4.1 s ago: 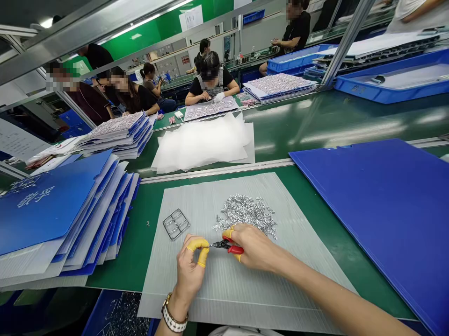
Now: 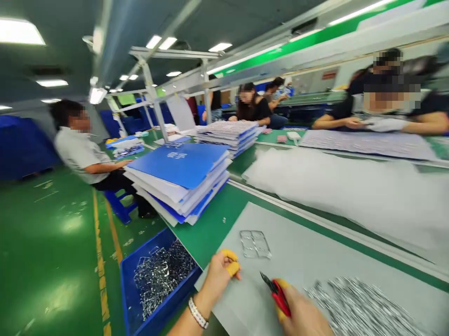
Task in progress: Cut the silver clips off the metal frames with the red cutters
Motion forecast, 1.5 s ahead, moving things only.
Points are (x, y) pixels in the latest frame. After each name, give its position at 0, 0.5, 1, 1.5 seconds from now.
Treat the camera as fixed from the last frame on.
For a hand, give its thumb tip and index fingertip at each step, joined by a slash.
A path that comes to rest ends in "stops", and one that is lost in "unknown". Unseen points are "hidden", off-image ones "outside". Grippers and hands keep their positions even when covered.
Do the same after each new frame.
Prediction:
red cutters: (277, 295) (324, 299) stops
left hand: (242, 265)/(238, 260) (285, 282)/(280, 276) (295, 287)/(289, 284) (298, 289)/(293, 287)
right hand: (278, 293)/(272, 281) (303, 283)/(302, 271) (304, 286)/(303, 274) (305, 289)/(302, 275)

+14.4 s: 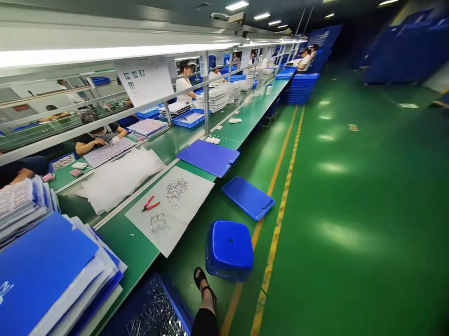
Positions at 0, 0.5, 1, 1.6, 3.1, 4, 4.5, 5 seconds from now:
red cutters: (150, 204) (150, 204) (150, 204) (150, 204) (151, 207) (123, 231) (127, 229) (127, 229)
square metal frame: (158, 222) (158, 222) (158, 222) (158, 222) (146, 239) (138, 250) stops
white foam sheet: (170, 207) (170, 207) (170, 207) (170, 207) (170, 207) (170, 207) (170, 207) (183, 198)

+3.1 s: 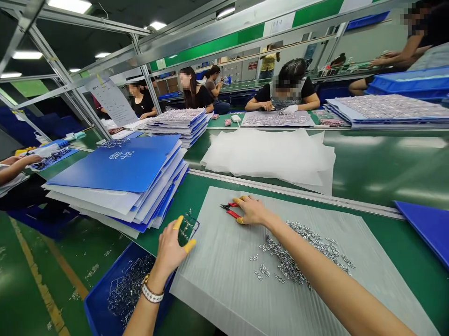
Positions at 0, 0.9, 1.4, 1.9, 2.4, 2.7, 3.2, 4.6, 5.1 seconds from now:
red cutters: (232, 209) (189, 193) (193, 195) (193, 195) (193, 195) (193, 195) (193, 195) hidden hidden
square metal frame: (187, 229) (174, 225) (176, 223) (176, 223) (176, 223) (176, 223) (176, 223) hidden hidden
white foam sheet: (288, 271) (288, 271) (288, 271) outside outside hidden hidden hidden hidden
left hand: (190, 238)/(183, 217) (174, 231)/(165, 217) (181, 238)/(183, 229) (197, 247)/(199, 246) (266, 256)/(255, 235) (356, 294)/(348, 273) (314, 302)/(311, 290) outside unknown
right hand: (240, 219)/(234, 201) (192, 198)/(199, 191) unknown

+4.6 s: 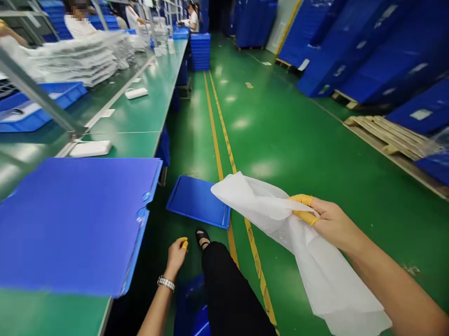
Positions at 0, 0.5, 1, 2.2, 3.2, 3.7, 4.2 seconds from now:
white foam sheet: (302, 238) (271, 208) (263, 200) (205, 188) (202, 193) (205, 176) (206, 172)
blue plastic tray cover: (198, 201) (204, 196) (203, 196) (175, 186) (173, 187) (175, 185) (177, 185)
left hand: (186, 242)/(188, 239) (233, 215)/(231, 213) (231, 211)/(230, 210) (182, 187)/(183, 180) (180, 188)/(180, 180) stops

